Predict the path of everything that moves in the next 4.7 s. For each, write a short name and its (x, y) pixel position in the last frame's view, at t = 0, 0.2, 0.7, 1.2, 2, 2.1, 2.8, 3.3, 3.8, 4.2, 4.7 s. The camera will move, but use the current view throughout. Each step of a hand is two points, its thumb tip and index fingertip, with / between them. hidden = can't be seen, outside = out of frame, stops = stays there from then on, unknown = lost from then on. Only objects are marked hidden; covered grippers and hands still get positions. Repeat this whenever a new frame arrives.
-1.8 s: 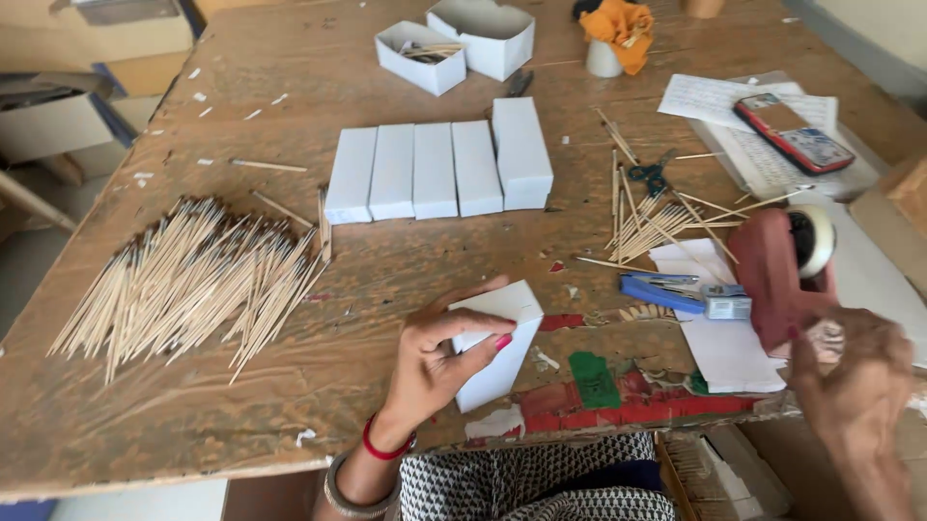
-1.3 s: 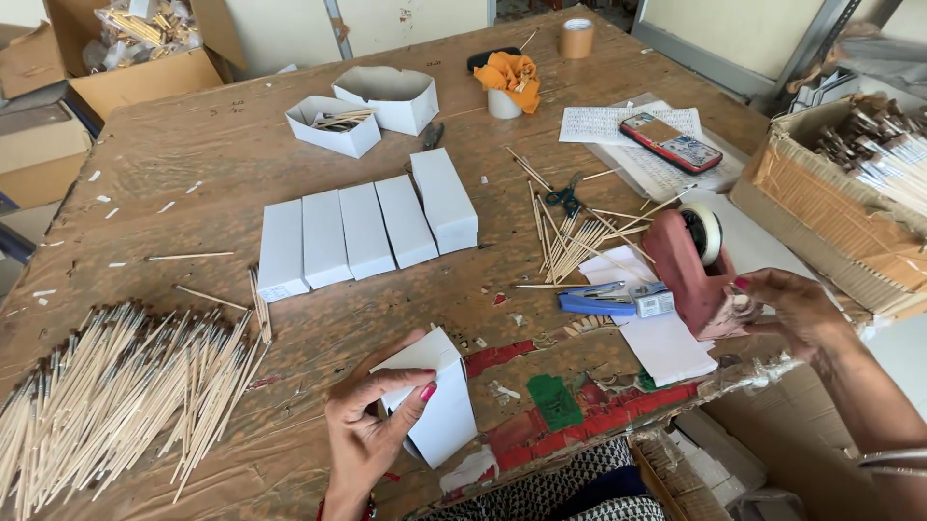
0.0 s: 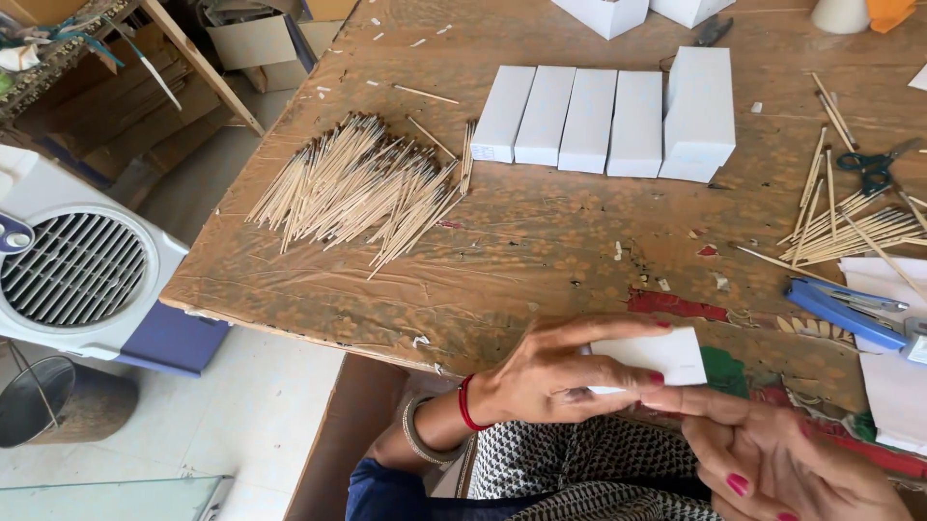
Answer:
closed white cardboard box: (647, 360) (663, 321) (720, 330) (711, 364) (695, 357) (697, 358) (670, 347) (625, 298) (624, 305) (607, 309) (632, 339)
left hand: (634, 401)/(645, 381) (622, 369)/(655, 352) (630, 376)/(651, 309) (633, 374)/(656, 363) (635, 370)/(638, 359) (627, 372)/(637, 356) (579, 377)/(612, 322) (623, 309)/(634, 291) (617, 312)/(622, 290) (604, 318)/(611, 287) (628, 371)/(631, 355)
right hand: (772, 407)/(658, 397) (756, 415)/(657, 376) unknown

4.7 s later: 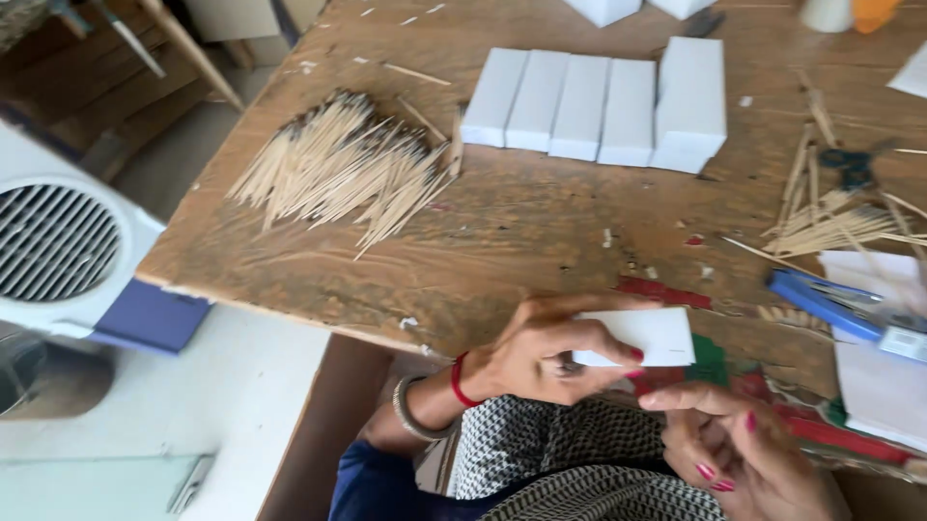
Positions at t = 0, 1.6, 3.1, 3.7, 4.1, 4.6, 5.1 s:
closed white cardboard box: (634, 339) (625, 47) hidden hidden hidden hidden hidden
open white box tray: hidden hidden (438, 398) (438, 398) (438, 398) (438, 398) (393, 389)
strip of bubble wrap: hidden hidden (399, 383) (399, 383) (399, 383) (399, 383) (373, 398)
left hand: (629, 370)/(634, 355) (650, 106)/(615, 45) (348, 451)/(351, 450) (394, 424)/(390, 413) (343, 401)/(345, 405) (423, 411)/(422, 414) (375, 412)/(374, 422)
right hand: (753, 415)/(656, 411) (707, 108)/(733, 86) (481, 290)/(490, 290) unknown

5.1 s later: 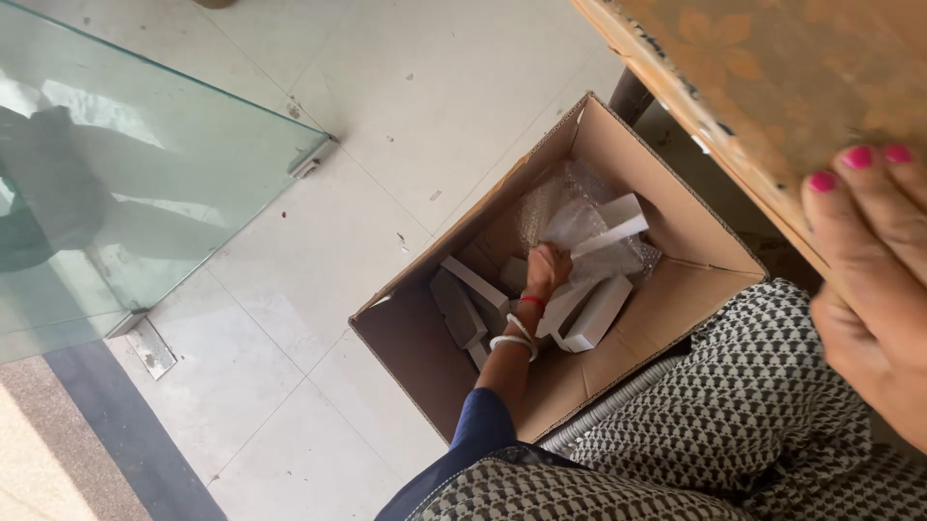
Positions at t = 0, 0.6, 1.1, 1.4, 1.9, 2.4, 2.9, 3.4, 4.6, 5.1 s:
open white box tray: (597, 232) (745, 509) outside outside outside outside outside outside hidden hidden
strip of bubble wrap: (558, 217) (528, 350) outside outside outside outside outside outside outside outside
left hand: (568, 250)/(561, 259) outside/(567, 493) outside outside outside outside outside outside outside unknown
right hand: (850, 252)/(835, 193) outside outside unknown

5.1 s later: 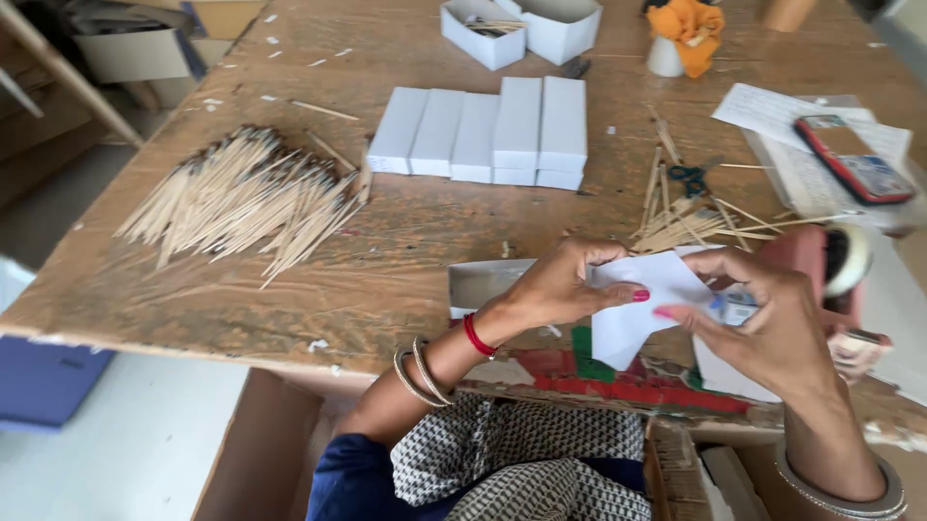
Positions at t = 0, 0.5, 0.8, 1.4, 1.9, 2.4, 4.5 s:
open white box tray: (500, 285) (500, 285) (500, 285) (527, 285) (534, 286) (532, 289) (523, 269)
white paper slip: (642, 300) (524, 274) (527, 286) (548, 287) (550, 285) (535, 281) (522, 264)
small staple box: (736, 305) (736, 305) (736, 305) (704, 287) (675, 270) (550, 277) (550, 277)
left hand: (641, 299)/(638, 281) (478, 277)/(451, 250) (463, 276)/(455, 247) (510, 296)/(522, 288) (515, 301)/(530, 277) (505, 294)/(513, 270) (363, 248)/(358, 234)
right hand: (671, 312)/(681, 268) (584, 262)/(596, 251) (578, 286)/(571, 279) (677, 278)/(677, 253) (693, 302)/(691, 276) (571, 342)/(558, 327) (600, 334)/(600, 333)

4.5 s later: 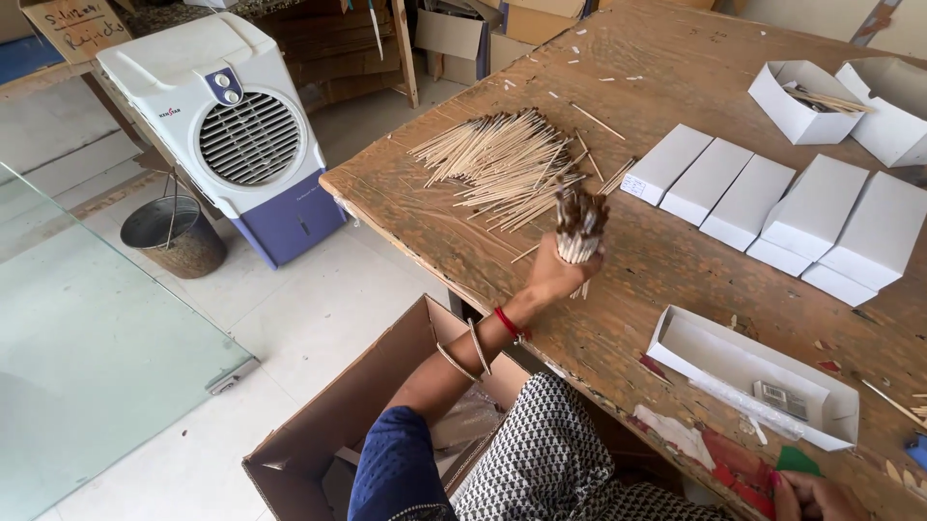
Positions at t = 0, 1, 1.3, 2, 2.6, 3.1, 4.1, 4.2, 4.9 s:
bunch of paintbrushes: (579, 239) outside outside outside outside outside outside stops
small bunch of paintbrushes: hidden hidden hidden outside (626, 519) outside outside (644, 515) (630, 513)
left hand: (602, 263)/(604, 249) outside/(736, 490) outside outside (657, 520)/outside (646, 497)/(650, 517) outside outside outside
right hand: (812, 497)/(813, 495) outside outside outside outside outside outside outside outside

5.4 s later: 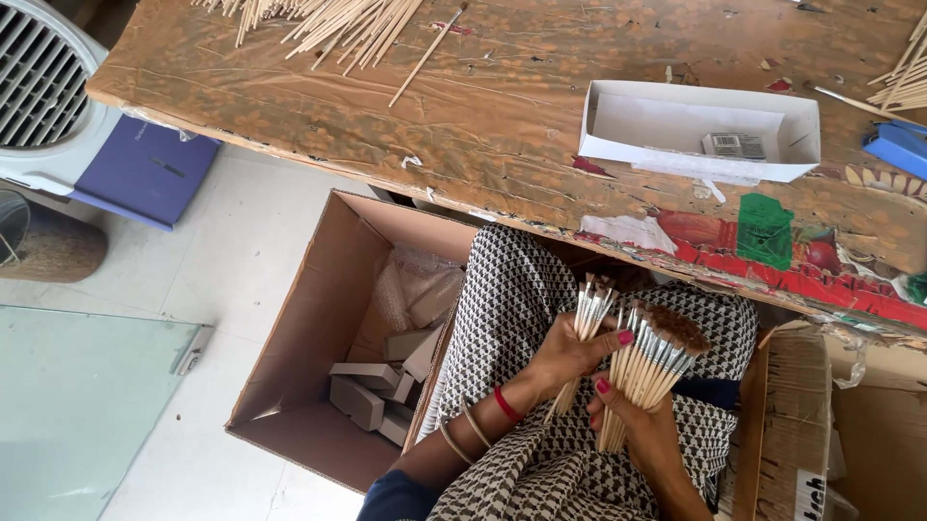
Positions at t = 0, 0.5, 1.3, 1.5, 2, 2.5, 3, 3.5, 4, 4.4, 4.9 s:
bunch of paintbrushes: (647, 370) (648, 368) (659, 369) (665, 366) (661, 365) (656, 368) (663, 370) (668, 374) stops
small bunch of paintbrushes: (582, 333) (581, 332) (575, 337) (582, 333) (577, 335) (572, 335) (586, 335) (602, 340) (596, 337) (601, 342) (593, 343)
left hand: (623, 335)/(619, 337) (615, 328)/(609, 345) (607, 319)/(610, 323) (619, 329)/(613, 321) (610, 322)/(606, 316) (605, 315)/(600, 309) (625, 327)/(616, 315) (637, 338)/(627, 317) (634, 331)/(629, 313) (641, 341)/(640, 318) (623, 329)/(618, 316)
right hand: (604, 385)/(599, 377) (608, 388)/(611, 377) (620, 385)/(616, 369) (621, 381)/(620, 362) (616, 380)/(607, 378) (615, 385)/(609, 373) (622, 385)/(611, 381) (628, 386)/(620, 376) (628, 386)/(619, 371) (633, 384)/(616, 382) (639, 386)/(628, 381)

